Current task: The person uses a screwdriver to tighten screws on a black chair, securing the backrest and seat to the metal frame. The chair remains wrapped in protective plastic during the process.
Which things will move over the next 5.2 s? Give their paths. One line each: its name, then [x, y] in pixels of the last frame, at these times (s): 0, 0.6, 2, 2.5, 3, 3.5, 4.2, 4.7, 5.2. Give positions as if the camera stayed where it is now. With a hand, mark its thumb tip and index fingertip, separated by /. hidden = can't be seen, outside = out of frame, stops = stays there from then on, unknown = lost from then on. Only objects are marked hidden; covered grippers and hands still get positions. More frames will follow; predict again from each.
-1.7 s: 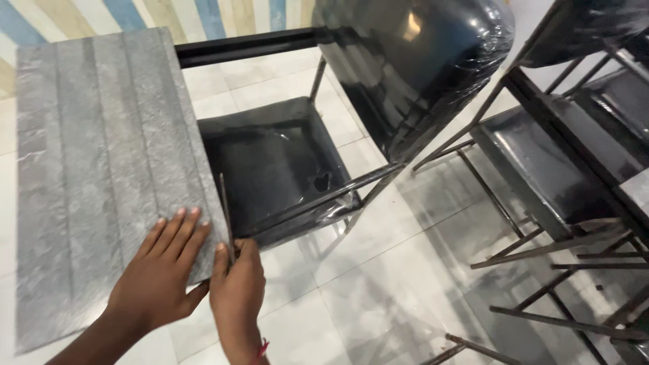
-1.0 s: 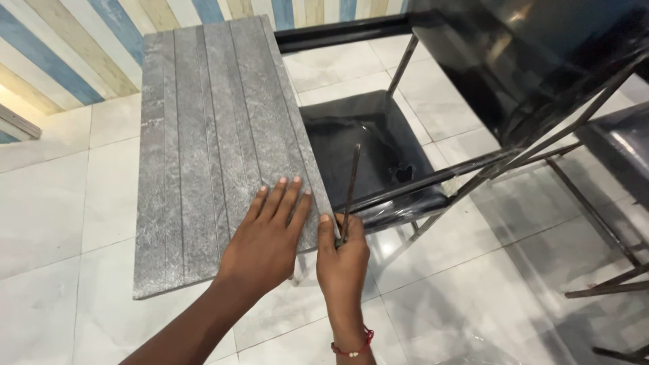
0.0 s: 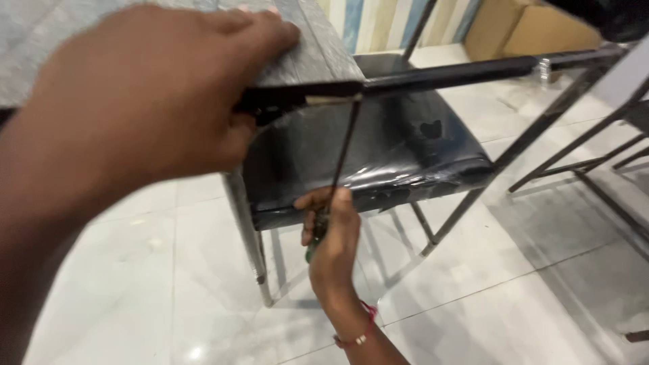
green-handled screwdriver: [331, 198] [304, 196] [284, 200] [286, 213] [289, 219] [283, 208] [287, 215] [285, 222] [286, 224]
left hand: [223, 115]/[264, 39] [250, 105]/[249, 81] [260, 127]/[262, 94] [269, 178]/[262, 183] [280, 155]/[284, 172] [282, 148]/[289, 155] [278, 134]/[287, 143] [280, 127]/[289, 136] [280, 130]/[287, 141]
right hand: [347, 194]/[303, 208] [309, 196]/[294, 229] [273, 199]/[279, 217] [275, 209]/[283, 219] [294, 206]/[255, 223] [271, 234]/[274, 226] [282, 236]/[272, 237] [297, 229]/[266, 250] [275, 236]/[276, 240]

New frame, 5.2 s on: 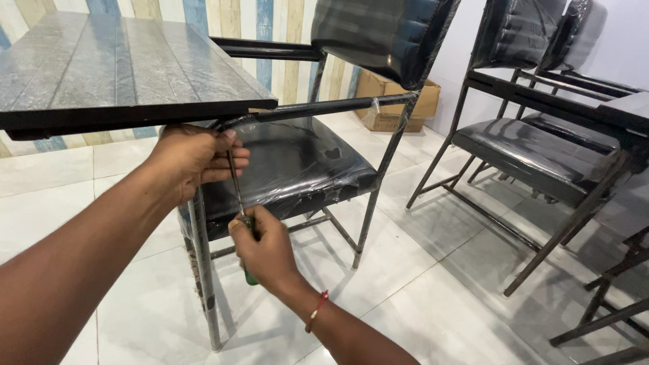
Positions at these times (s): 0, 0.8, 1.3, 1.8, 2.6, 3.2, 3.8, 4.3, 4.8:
green-handled screwdriver: [241, 208] [241, 205] [244, 206] [252, 204] [260, 202] [262, 200] [255, 200] [248, 213] [261, 208]
left hand: [232, 131]/[237, 142] [225, 123]/[238, 135] [227, 128]/[236, 142] [226, 128]/[237, 136] [222, 126]/[238, 136] [231, 129]/[240, 136] [213, 136]/[203, 127] [216, 145]/[196, 102] [204, 137]/[199, 93]
right hand: [233, 218]/[233, 225] [254, 206]/[232, 225] [231, 221]/[248, 217] [253, 208]/[241, 225] [265, 209]/[249, 239] [279, 204]/[250, 219] [254, 219]/[264, 211] [244, 233]/[255, 239] [254, 226]/[254, 240]

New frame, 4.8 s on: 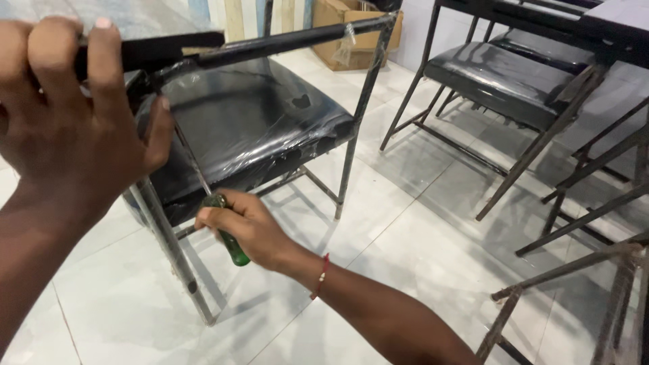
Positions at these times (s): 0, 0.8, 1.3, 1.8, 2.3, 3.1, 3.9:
green-handled screwdriver: [208, 192] [223, 196] [272, 202] [260, 144] [193, 154] [228, 181] [256, 195]
left hand: [117, 117]/[88, 61] [140, 112]/[117, 62] [160, 115]/[131, 63] [101, 98]/[63, 67] [55, 114]/outside [118, 161]/[86, 156] [68, 76]/[104, 132]
right hand: [202, 213]/[206, 227] [216, 211]/[229, 205] [233, 219]/[242, 217] [224, 158]/[229, 146] [163, 154]/[165, 155] [205, 191]/[217, 185] [240, 194]/[249, 195]

